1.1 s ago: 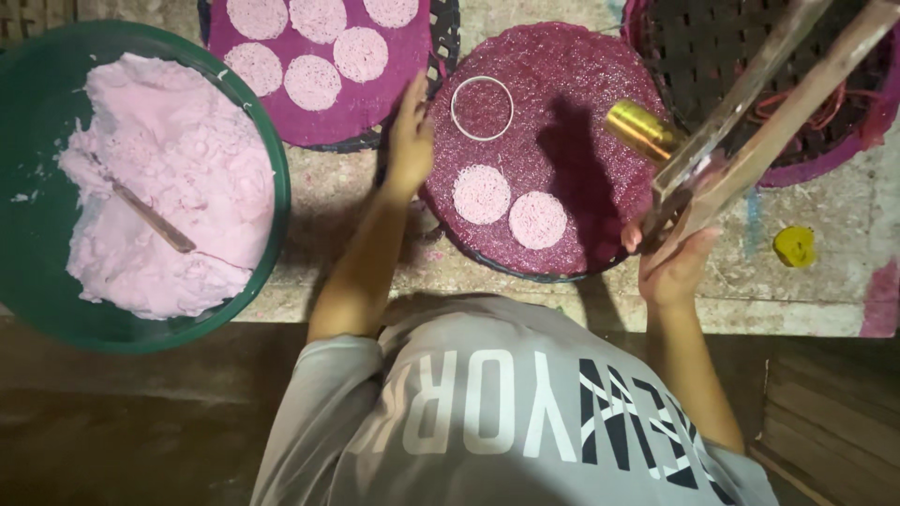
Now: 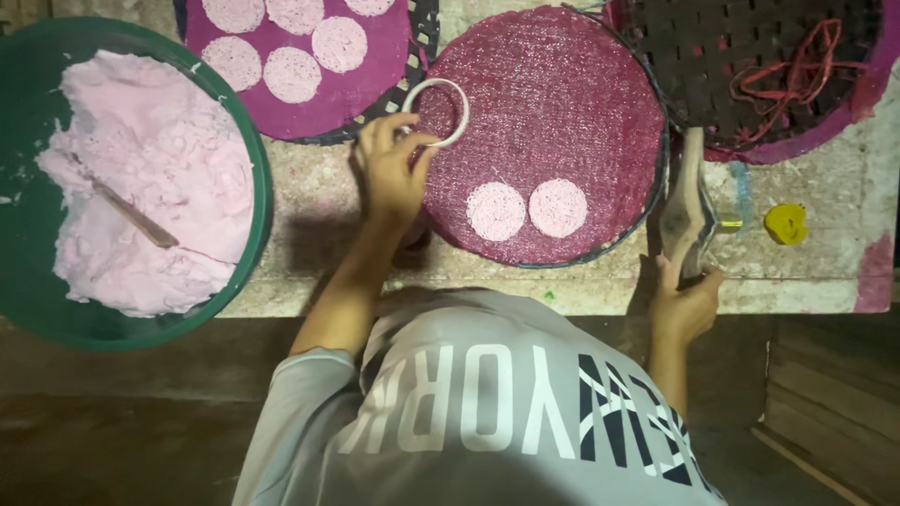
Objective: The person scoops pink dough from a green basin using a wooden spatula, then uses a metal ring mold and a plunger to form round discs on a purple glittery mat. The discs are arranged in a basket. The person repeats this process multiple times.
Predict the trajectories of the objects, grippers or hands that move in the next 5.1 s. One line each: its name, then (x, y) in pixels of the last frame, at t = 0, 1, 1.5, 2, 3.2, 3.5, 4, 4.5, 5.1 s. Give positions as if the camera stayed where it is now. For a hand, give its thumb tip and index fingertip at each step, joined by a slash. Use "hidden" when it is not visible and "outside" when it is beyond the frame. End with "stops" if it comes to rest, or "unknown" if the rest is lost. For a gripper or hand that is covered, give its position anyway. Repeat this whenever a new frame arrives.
white ring mold: (435, 112) (421, 141) (539, 154) (528, 164) (454, 112) (461, 111) (521, 151) (527, 156) (525, 158)
wooden dough press with brass cylinder: (689, 214) (686, 226) (684, 233) stops
round tray with glittery maroon mat: (537, 136) (750, 67) (764, 92) stops
left hand: (436, 154)/(434, 147) (414, 180)/(416, 154) (508, 162)/(538, 137) (492, 158)/(488, 134) (463, 153)/(447, 93) (466, 152)/(448, 97) (515, 160)/(521, 172) stops
right hand: (659, 258)/(703, 268) (758, 183)/(771, 149) (761, 194)/(765, 177) (526, 194)/(525, 180) (511, 187)/(498, 162) (497, 200)/(497, 193) (543, 158)/(535, 142) (537, 159)/(533, 147) (511, 168)/(502, 162)

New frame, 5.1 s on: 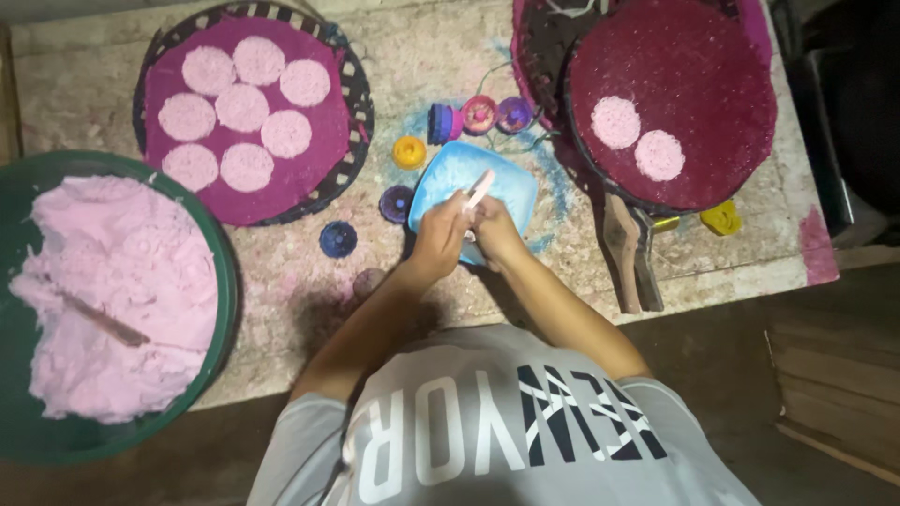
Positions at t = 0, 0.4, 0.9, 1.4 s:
white ring mold: (477, 193) (421, 156) (374, 172) (318, 187)
round tray with glittery maroon mat: (671, 103) (671, 103) (675, 106) (516, 150)
left hand: (464, 203)/(476, 206) (442, 192)/(448, 187) (385, 210)/(397, 195) (350, 230)/(356, 206)
right hand: (469, 203)/(459, 199) (511, 196)/(498, 191) (730, 195)/(738, 184) (638, 195)/(631, 166)

